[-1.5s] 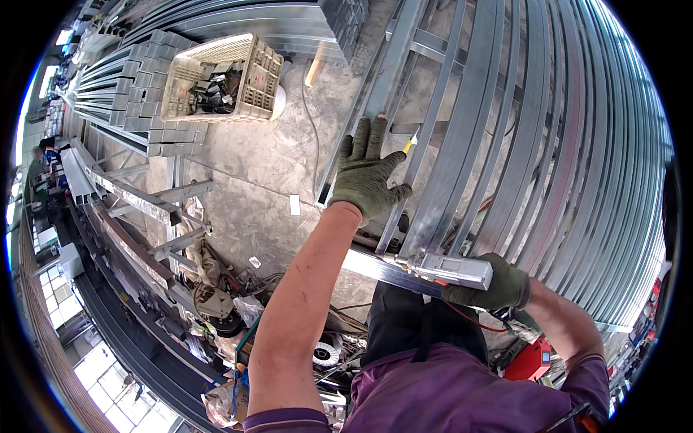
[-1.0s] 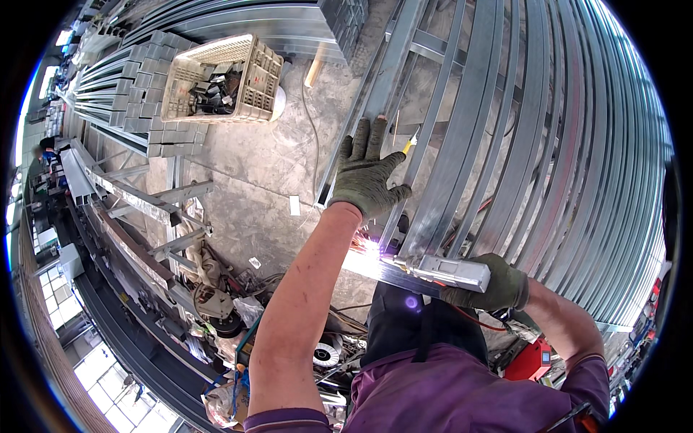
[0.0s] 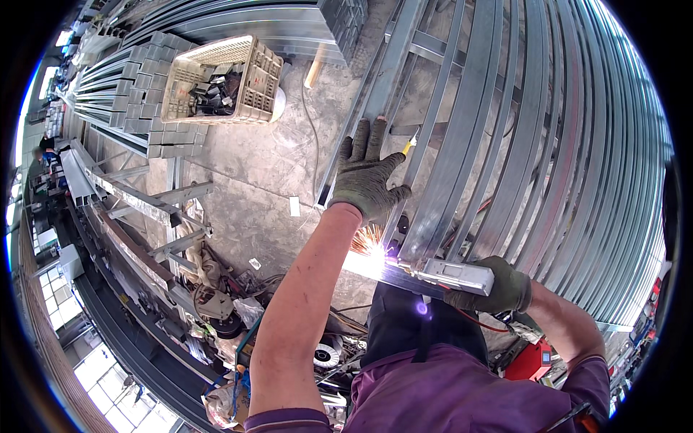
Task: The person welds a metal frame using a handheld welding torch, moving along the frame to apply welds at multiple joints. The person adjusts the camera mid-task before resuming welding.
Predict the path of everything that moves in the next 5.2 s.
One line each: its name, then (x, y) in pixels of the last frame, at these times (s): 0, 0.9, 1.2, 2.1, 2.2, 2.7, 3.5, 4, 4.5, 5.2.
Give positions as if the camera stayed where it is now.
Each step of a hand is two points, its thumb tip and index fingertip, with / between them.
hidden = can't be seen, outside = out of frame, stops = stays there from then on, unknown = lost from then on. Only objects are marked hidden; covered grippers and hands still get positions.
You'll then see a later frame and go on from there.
silver handheld welding torch with sleeved cable: (457, 275) (473, 279) (505, 270) (605, 246) (580, 232) (370, 215) (359, 200) stops
right hand: (452, 306)/(449, 284) (466, 307)/(461, 284) (495, 300)/(494, 283) (602, 306)/(580, 244) (576, 289)/(546, 232) (365, 227)/(391, 235) (392, 230)/(362, 215) (396, 230)/(359, 216) (399, 238)/(369, 215) (407, 244)/(367, 219)

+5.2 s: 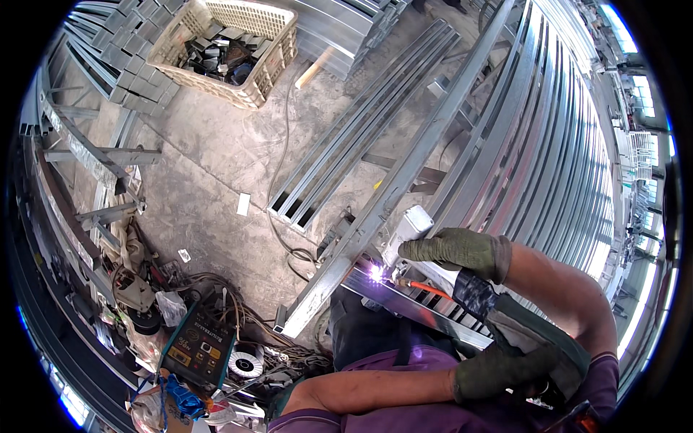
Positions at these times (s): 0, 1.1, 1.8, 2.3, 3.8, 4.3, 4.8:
left hand: (553, 352)/(546, 372) (543, 371)/(559, 362) (533, 387)/(558, 370) (536, 371)/(558, 341) (529, 386)/(555, 368) (526, 394)/(554, 374) (531, 390)/(567, 367)
right hand: (429, 276)/(395, 248) (434, 271)/(401, 251) (433, 273)/(403, 255) (424, 262)/(399, 245) (425, 269)/(397, 260) (417, 264)/(403, 266) (430, 268)/(406, 257)

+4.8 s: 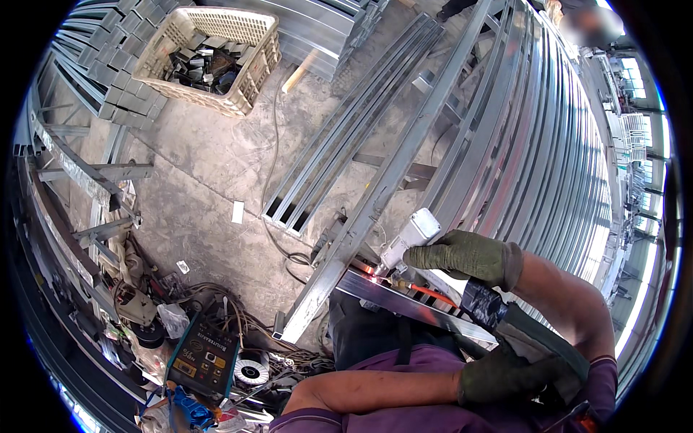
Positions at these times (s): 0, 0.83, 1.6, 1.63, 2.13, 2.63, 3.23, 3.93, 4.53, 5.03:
silver handheld welding torch with sleeved cable: (416, 236) (414, 242) (428, 254) (428, 254) (425, 269) (445, 283) (533, 231) (479, 276) (473, 277) (473, 276)
left hand: (535, 384)/(570, 359) (529, 387)/(559, 360) (539, 385)/(576, 349) (536, 381)/(572, 349) (510, 374)/(531, 363) (516, 375)/(521, 366) (552, 363)/(549, 358) (531, 352)/(530, 352) (522, 353)/(521, 358) (520, 351)/(521, 357)
right hand: (424, 267)/(400, 256) (417, 264)/(398, 261) (417, 278)/(419, 288) (418, 279)/(419, 288) (427, 297)/(419, 289) (450, 308)/(442, 299) (530, 246)/(504, 238) (464, 267)/(445, 276) (455, 268)/(442, 275) (451, 267)/(441, 276)

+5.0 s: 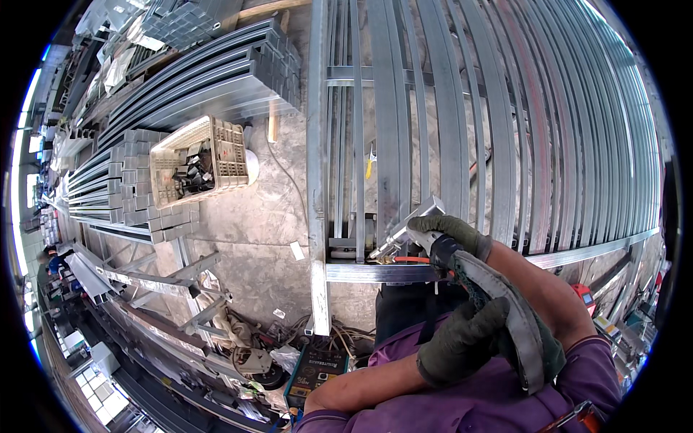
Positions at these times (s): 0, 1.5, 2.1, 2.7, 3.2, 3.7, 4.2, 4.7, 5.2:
silver handheld welding torch with sleeved cable: (416, 225) (421, 223) (414, 229) (433, 194) (566, 149) (613, 225) (623, 189) hidden hidden
left hand: (494, 300)/(515, 302) (515, 311)/(533, 311) (501, 307)/(521, 311) (532, 258)/(531, 260) (559, 288)/(551, 287) (538, 343)/(540, 335) (588, 296)/(582, 300) unknown
right hand: (414, 221)/(415, 233) (421, 220)/(421, 230) (413, 225)/(406, 233) (421, 201)/(419, 216) (581, 200)/(566, 173) (623, 258)/(620, 236) (560, 333)/(559, 300) (571, 291)/(575, 282) unknown

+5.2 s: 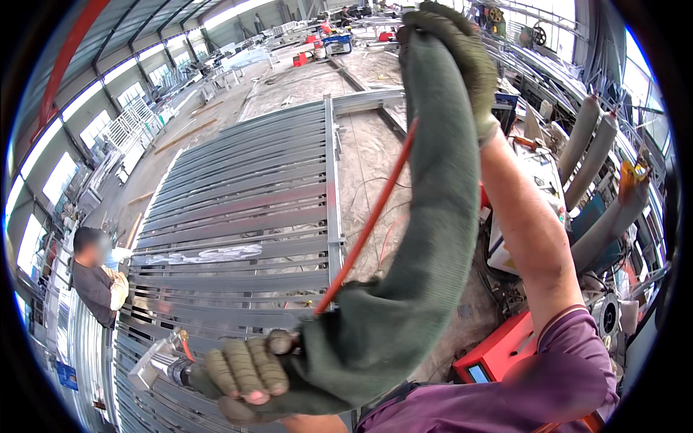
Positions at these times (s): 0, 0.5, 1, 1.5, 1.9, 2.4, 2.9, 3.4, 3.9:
silver handheld welding torch with sleeved cable: (158, 363) (221, 321) (272, 289) (267, 234) (297, 164) (284, 176) (288, 171) (294, 191) (308, 214)
left hand: (231, 398)/(244, 389) (321, 273)/(321, 273) (343, 209)/(343, 210) (336, 185)/(335, 187) (372, 189)/(372, 189) (358, 182)/(359, 186) (305, 252)/(311, 271) stops
right hand: (407, 68)/(412, 35) (392, 228)/(387, 216) (387, 224)/(383, 225) (375, 214)/(375, 214) (308, 151)/(302, 164) (278, 171)/(285, 184) (293, 167)/(295, 174) (301, 185)/(299, 193) (314, 207)/(314, 218)

